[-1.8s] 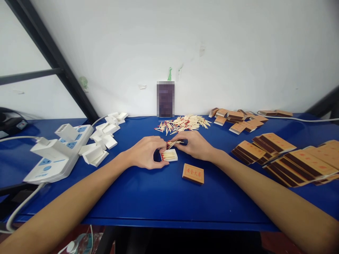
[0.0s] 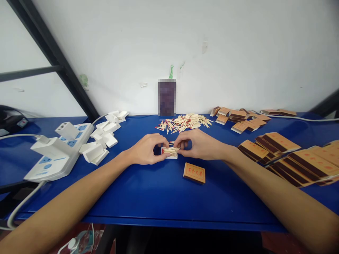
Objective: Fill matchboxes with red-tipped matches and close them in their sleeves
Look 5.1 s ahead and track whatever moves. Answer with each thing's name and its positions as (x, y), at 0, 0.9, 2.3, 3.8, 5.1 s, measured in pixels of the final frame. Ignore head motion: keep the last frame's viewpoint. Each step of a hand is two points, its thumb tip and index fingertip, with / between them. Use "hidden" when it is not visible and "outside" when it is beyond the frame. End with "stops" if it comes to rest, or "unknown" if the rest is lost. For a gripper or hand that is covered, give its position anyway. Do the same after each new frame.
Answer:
left hand: (167, 154)/(169, 150) (166, 147)/(170, 147) (171, 163)/(171, 151) (168, 162)/(169, 152) (167, 162)/(164, 151)
right hand: (180, 151)/(175, 151) (177, 152)/(174, 152) (177, 141)/(176, 143) (178, 144)/(170, 137) (181, 148)/(176, 143)

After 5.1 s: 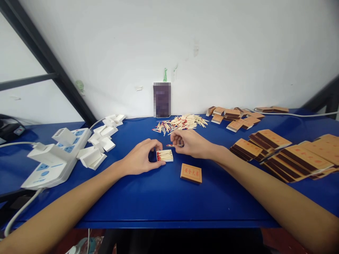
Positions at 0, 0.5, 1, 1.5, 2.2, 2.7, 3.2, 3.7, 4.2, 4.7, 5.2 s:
orange matchbox sleeve: (191, 174) (191, 174) (191, 174) (191, 174) (191, 174) (191, 174) (191, 174) (182, 152) (181, 153) (179, 155) (172, 157)
few red-tipped matches: (174, 146) (166, 155) (166, 154) hidden hidden hidden hidden hidden hidden hidden hidden
left hand: (165, 163)/(161, 153) (167, 162)/(161, 152) (166, 165)/(161, 154) (163, 162)/(158, 158) (163, 162)/(162, 156) (162, 163)/(163, 155) (160, 160)/(163, 150) (162, 160)/(165, 148) (161, 159)/(164, 150) (163, 163)/(167, 152) (168, 169)/(155, 159)
right hand: (178, 149)/(173, 144) (168, 155)/(164, 154) (167, 155)/(164, 155) (167, 156)/(171, 158) (167, 153)/(170, 154) (168, 153)/(168, 152) (170, 153)/(174, 151) (180, 159)/(183, 155) (177, 160)/(177, 154) (174, 163)/(173, 154) (170, 165)/(165, 153)

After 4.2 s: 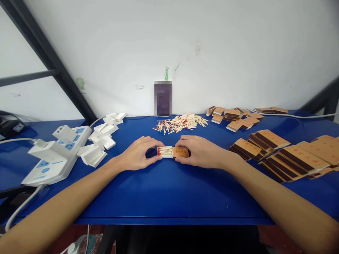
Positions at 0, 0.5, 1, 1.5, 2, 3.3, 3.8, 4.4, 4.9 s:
orange matchbox sleeve: (181, 152) (179, 154) (173, 155) (172, 156) (199, 130) hidden hidden hidden hidden
white matchbox tray: hidden hidden hidden hidden hidden hidden hidden (127, 123) (165, 165)
orange matchbox sleeve: (217, 119) (217, 119) (217, 119) (217, 119) (217, 119) (217, 119) (217, 117) (216, 114) (187, 149)
left hand: (161, 158)/(165, 148) (164, 161)/(167, 151) (168, 167)/(156, 157) (165, 158)/(161, 162) (165, 155)/(158, 162) (158, 146)/(156, 148) (115, 128)/(115, 124) (134, 125)/(136, 121) (165, 156)/(166, 158)
right hand: (177, 158)/(177, 152) (174, 161)/(173, 152) (170, 163)/(165, 152) (169, 164)/(164, 153) (190, 138)/(191, 126) (226, 122)/(229, 124) unknown

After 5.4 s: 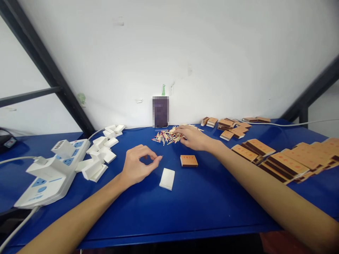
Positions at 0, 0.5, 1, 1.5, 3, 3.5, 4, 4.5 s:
bunch of red-tipped matches: hidden (176, 136) (164, 154) (165, 154) (163, 153) (166, 157) stops
left hand: (160, 157)/(156, 162) (164, 183)/(175, 176) (168, 175)/(167, 168) (155, 157)/(154, 159) (158, 153)/(156, 154) (158, 160)/(163, 159) (162, 161)/(165, 158) (163, 163)/(169, 158)
right hand: (181, 138)/(172, 134) (178, 138)/(177, 141) (167, 154)/(166, 155) (185, 160)/(186, 158) (168, 157)/(166, 156) (173, 157)/(166, 156) (165, 159)/(166, 158) (178, 161)/(177, 160)

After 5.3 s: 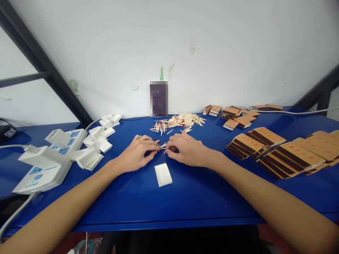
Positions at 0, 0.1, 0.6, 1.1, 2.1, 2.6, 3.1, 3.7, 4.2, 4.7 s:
left hand: (157, 152)/(163, 152) (156, 152)/(162, 152) (156, 151)/(161, 148) (157, 150)/(161, 149) (158, 152)/(161, 152) (160, 154)/(164, 153) (161, 154)/(163, 155) (157, 146)/(153, 150) (153, 153)/(159, 152) (153, 151)/(158, 152)
right hand: (168, 150)/(171, 155) (171, 149)/(168, 150) (169, 146)/(166, 144) (177, 142)/(175, 144) (174, 148)/(166, 151) (178, 149)/(172, 150) (176, 152)/(173, 155) (168, 151)/(165, 153) (168, 150)/(171, 153) (162, 154)/(164, 154)

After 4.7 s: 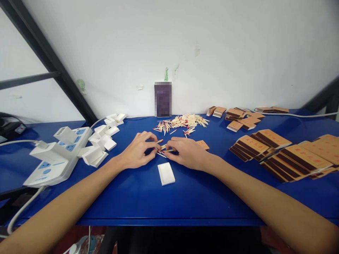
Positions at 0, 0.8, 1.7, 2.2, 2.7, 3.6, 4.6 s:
left hand: (156, 150)/(161, 151) (152, 147)/(154, 148) (157, 154)/(157, 153) (164, 157)/(164, 158) (156, 151)/(159, 152) (161, 156)/(163, 157) (159, 154)/(159, 155)
right hand: (165, 153)/(167, 153) (169, 151)/(168, 153) (172, 154)/(171, 152) (169, 152)/(170, 154) (169, 157)/(166, 157) (172, 156)/(171, 157) (167, 152)/(169, 154)

